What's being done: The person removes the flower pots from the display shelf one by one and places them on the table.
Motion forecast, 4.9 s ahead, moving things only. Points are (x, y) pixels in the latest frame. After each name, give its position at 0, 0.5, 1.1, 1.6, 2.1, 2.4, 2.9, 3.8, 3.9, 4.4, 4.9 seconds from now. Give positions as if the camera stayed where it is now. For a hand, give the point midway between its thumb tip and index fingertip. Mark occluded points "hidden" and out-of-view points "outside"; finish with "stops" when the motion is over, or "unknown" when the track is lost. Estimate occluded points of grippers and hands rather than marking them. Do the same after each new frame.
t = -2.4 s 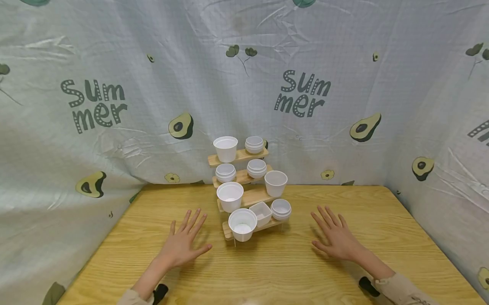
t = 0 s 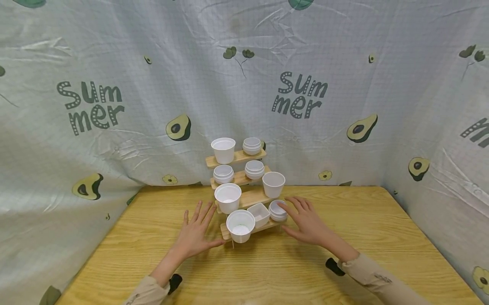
small round ribbed white pot: (278, 211) (278, 211) (278, 211) (278, 212) (280, 212) (283, 214) (294, 217) (312, 214) (313, 212) (313, 205) (312, 201)
right hand: (276, 215) (271, 212) (268, 212) (267, 212) (270, 213) (273, 216) (284, 219) (303, 214) (303, 212) (305, 205) (303, 201)

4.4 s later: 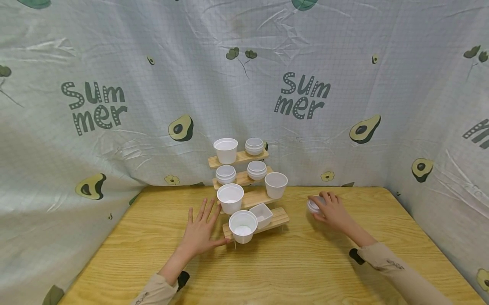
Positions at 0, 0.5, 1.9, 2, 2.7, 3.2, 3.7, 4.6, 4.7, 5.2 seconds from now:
right hand: (307, 206) (305, 201) (302, 199) (302, 198) (303, 199) (305, 199) (308, 203) (302, 212) (302, 213) (293, 216)

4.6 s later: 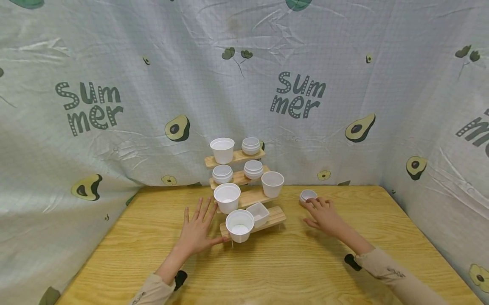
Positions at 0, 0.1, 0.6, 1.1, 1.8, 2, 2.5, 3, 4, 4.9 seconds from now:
square white pot: (258, 214) (258, 214) (258, 214) (258, 214) (258, 214) (258, 214) (258, 215) (258, 216) (261, 217) (270, 220)
right hand: (299, 211) (298, 212) (290, 215) (277, 215) (259, 217) (256, 217) (251, 218) (248, 219) (249, 219) (260, 222)

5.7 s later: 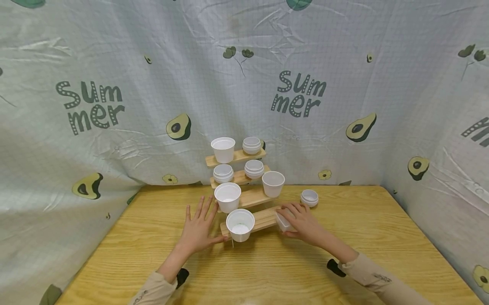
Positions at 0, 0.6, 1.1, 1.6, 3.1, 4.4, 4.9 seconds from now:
square white pot: (286, 220) (302, 221) (315, 216) (325, 212) (331, 198) (327, 197) (328, 196)
right hand: (276, 223) (292, 223) (304, 219) (314, 214) (322, 197) stops

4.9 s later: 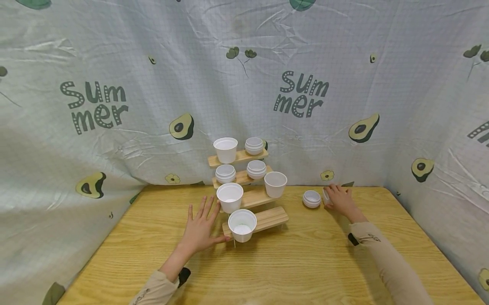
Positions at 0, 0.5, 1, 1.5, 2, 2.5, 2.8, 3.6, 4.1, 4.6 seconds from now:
right hand: (321, 197) (321, 198) (324, 199) (326, 199) (320, 196) (307, 192) (296, 190) (276, 186) (269, 182) (265, 182)

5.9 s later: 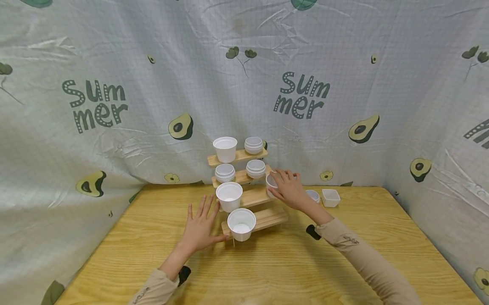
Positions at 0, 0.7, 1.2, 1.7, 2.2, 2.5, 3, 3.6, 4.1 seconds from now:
tapered round white pot: (277, 185) (283, 188) (289, 191) (300, 196) (311, 199) (319, 201) (336, 201) (345, 201) (350, 199)
right hand: (266, 181) (273, 186) (278, 189) (289, 193) (299, 196) (308, 198) (325, 199) (335, 198) (341, 196)

